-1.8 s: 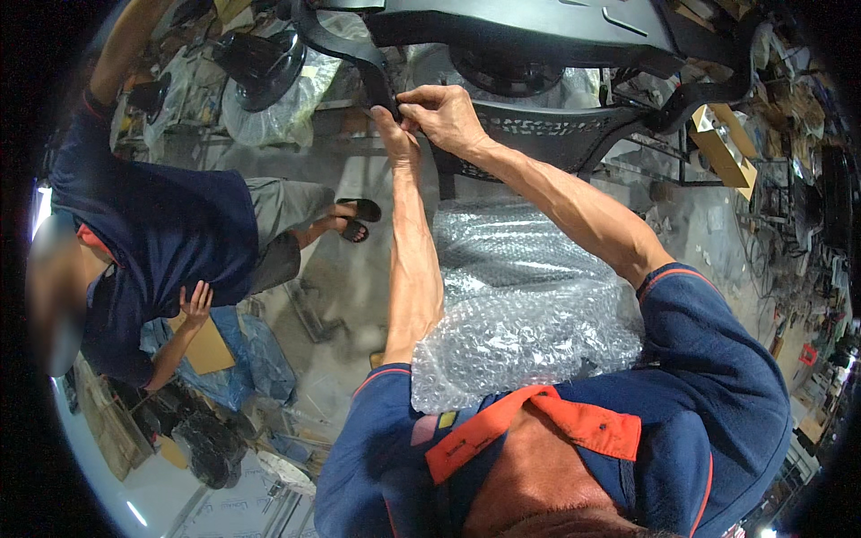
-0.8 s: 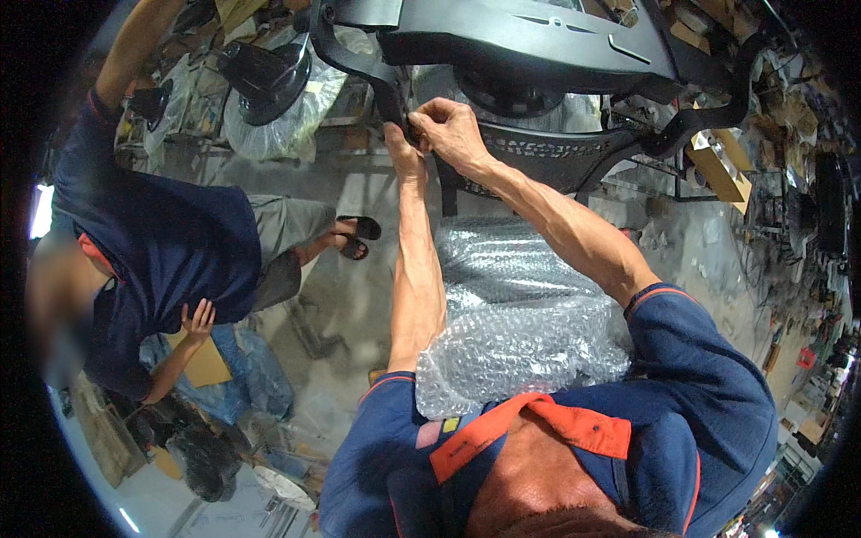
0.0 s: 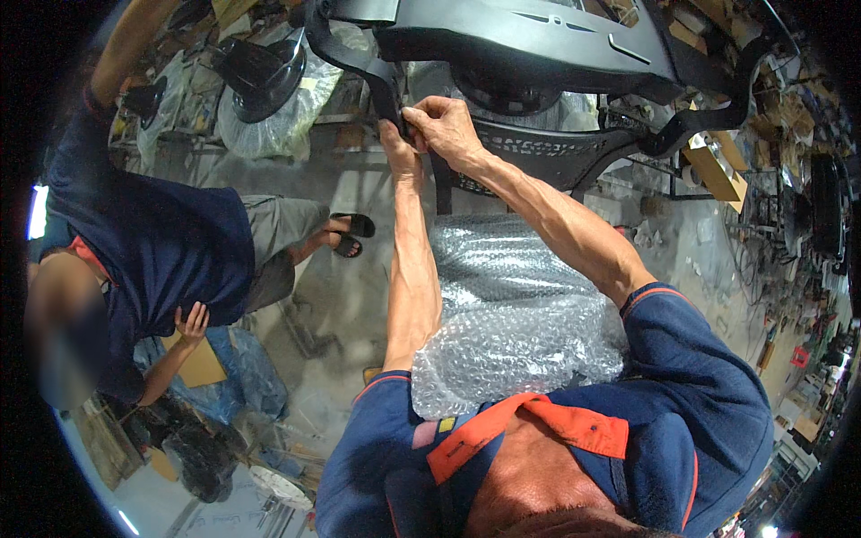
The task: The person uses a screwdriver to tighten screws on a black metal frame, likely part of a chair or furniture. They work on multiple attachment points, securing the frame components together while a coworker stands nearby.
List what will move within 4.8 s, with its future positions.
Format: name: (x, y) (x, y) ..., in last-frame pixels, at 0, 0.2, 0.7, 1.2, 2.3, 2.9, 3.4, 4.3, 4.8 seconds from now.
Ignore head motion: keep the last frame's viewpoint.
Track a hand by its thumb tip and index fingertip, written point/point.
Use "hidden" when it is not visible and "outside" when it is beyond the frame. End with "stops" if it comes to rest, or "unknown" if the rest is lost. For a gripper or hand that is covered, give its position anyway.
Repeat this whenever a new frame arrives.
left hand: (381, 121)/(405, 113) (372, 130)/(401, 111) (370, 123)/(399, 113) (372, 128)/(403, 114) (360, 133)/(400, 118) (363, 131)/(401, 129) (365, 125)/(401, 119) (361, 137)/(399, 122) (362, 138)/(391, 116)

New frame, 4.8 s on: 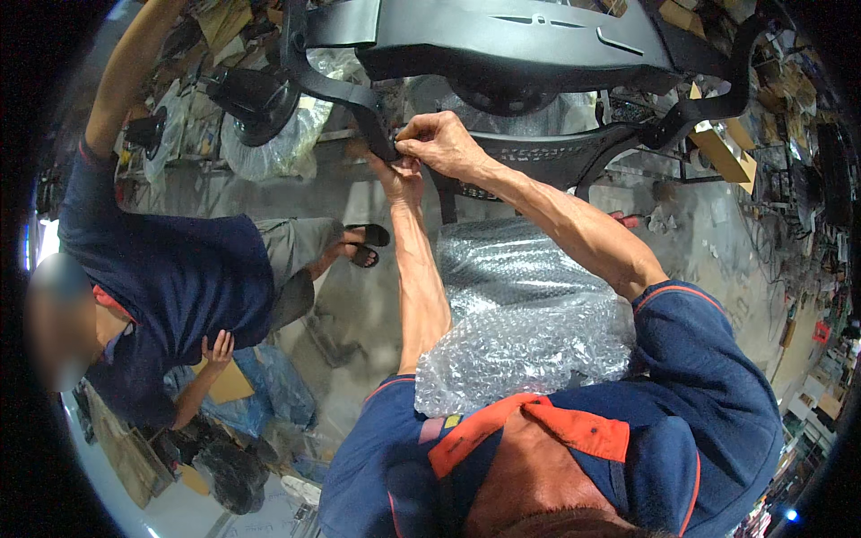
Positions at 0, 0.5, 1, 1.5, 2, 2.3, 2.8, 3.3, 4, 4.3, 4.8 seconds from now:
black chair backrest with bubble wrap: (521, 258) (520, 259) (518, 259) (518, 258) (511, 235) (511, 216) (517, 212) (506, 203) (520, 220) (518, 232) (520, 250)
small black screw: (394, 143) (392, 144) (390, 144) (391, 139) (393, 131) (394, 123) hidden hidden hidden (398, 127) (399, 126)
left hand: (362, 156)/(389, 130) (358, 164)/(387, 130) (355, 161)/(388, 135) (356, 161)/(391, 127) (358, 152)/(396, 109) (348, 153)/(398, 107) (365, 138)/(387, 107) (379, 143)/(397, 106) (460, 204)/(456, 206) (461, 220)/(462, 221) (460, 235)/(461, 239)
right hand: (401, 145)/(401, 144) (397, 142)/(399, 134) (397, 145)/(399, 147) (399, 143)/(403, 145) (401, 131)/(405, 136) (400, 128)/(405, 131) (399, 128)/(395, 98) (409, 126)/(408, 99) (403, 129)/(400, 107) (404, 132)/(407, 125) (404, 124)/(407, 127)

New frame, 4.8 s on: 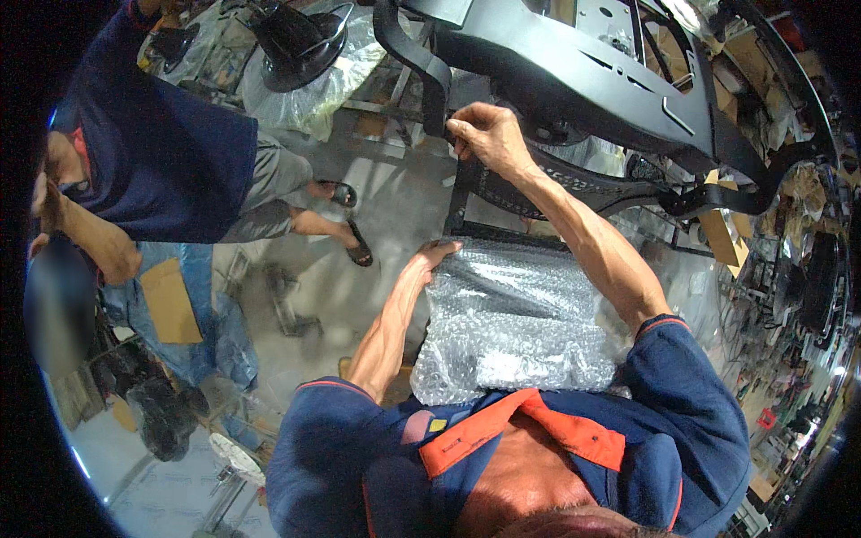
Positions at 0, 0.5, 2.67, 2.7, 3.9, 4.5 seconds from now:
left hand: (462, 245)/(459, 249) (456, 244)/(456, 250) (444, 252)/(445, 259) (444, 252)/(446, 259) (452, 247)/(451, 254) (454, 249)/(453, 256)
right hand: (453, 125)/(453, 128) (447, 123)/(445, 137) (542, 63)/(541, 65) (575, 43)/(572, 40) (460, 125)/(453, 115) (447, 125)/(443, 114)

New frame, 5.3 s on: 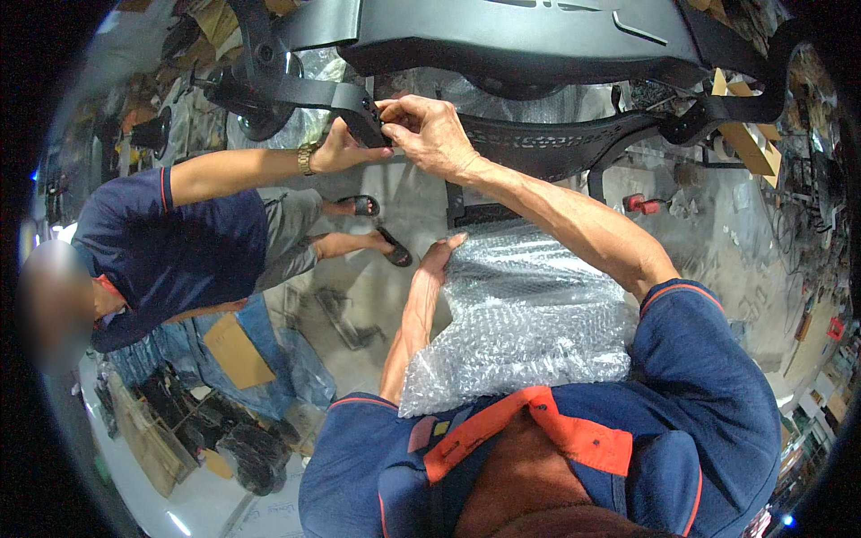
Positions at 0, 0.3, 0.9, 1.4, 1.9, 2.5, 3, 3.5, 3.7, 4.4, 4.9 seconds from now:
right hand: (387, 124)/(384, 118) (384, 118)/(384, 126) (386, 140)/(382, 110) (410, 126)/(396, 110) (573, 37)/(580, 30) (425, 103)/(423, 106) (428, 114)/(423, 114) (434, 115)/(430, 119) (432, 116)/(429, 120) (428, 125)/(419, 118) (434, 126)/(422, 108)

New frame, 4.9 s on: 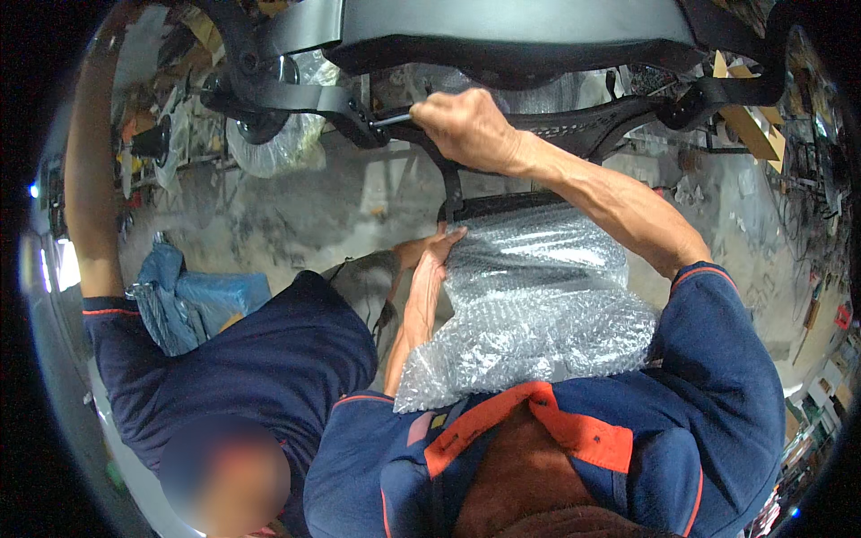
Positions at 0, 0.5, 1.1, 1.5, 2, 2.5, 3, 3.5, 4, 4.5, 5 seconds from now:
left hand: (464, 232)/(464, 233) (464, 231)/(440, 225) (466, 230)/(466, 229) (468, 227)/(458, 222) (465, 229)/(467, 229) (465, 226)/(459, 226) (464, 231)/(460, 225) (464, 232)/(456, 227) (462, 229)/(465, 231) stops
right hand: (426, 122)/(412, 104) (421, 114)/(424, 111) (414, 101)/(422, 122) (421, 126)/(424, 102) (412, 113)/(428, 138) (409, 109)/(426, 96) (415, 102)/(434, 109) (415, 131)/(430, 114) (413, 110)/(431, 123) (421, 146)/(420, 120) (414, 118)/(433, 107)

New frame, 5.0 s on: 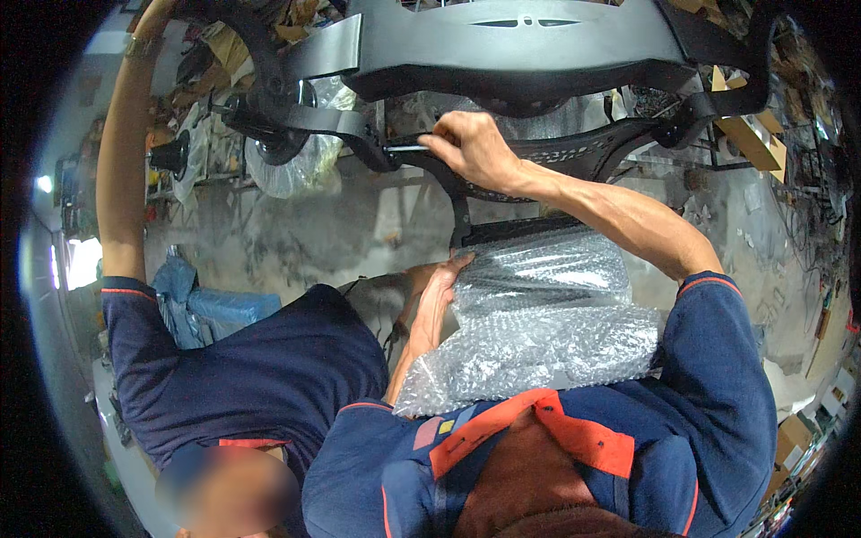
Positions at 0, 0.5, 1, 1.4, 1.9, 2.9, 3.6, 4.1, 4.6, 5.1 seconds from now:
black chair backrest with bubble wrap: (538, 262) (538, 263) (537, 261) (537, 264) (539, 264) (531, 276) (533, 279) stops
left hand: (471, 254)/(475, 254) (473, 254)/(476, 251) (472, 253)/(476, 254) (473, 255)/(474, 254) (473, 259)/(479, 262) (462, 277)/(476, 285) (464, 286)/(479, 285) (462, 275)/(478, 286) (461, 281)/(474, 286) (462, 310)/(470, 282)
right hand: (423, 145)/(441, 135) (425, 136)/(444, 157) (422, 138)/(435, 138) (422, 148)/(433, 134) (422, 138)/(439, 144) (421, 129)/(438, 136) (425, 146)/(434, 131) (421, 130)/(432, 159) (429, 153)/(434, 140) (425, 137)/(433, 117)

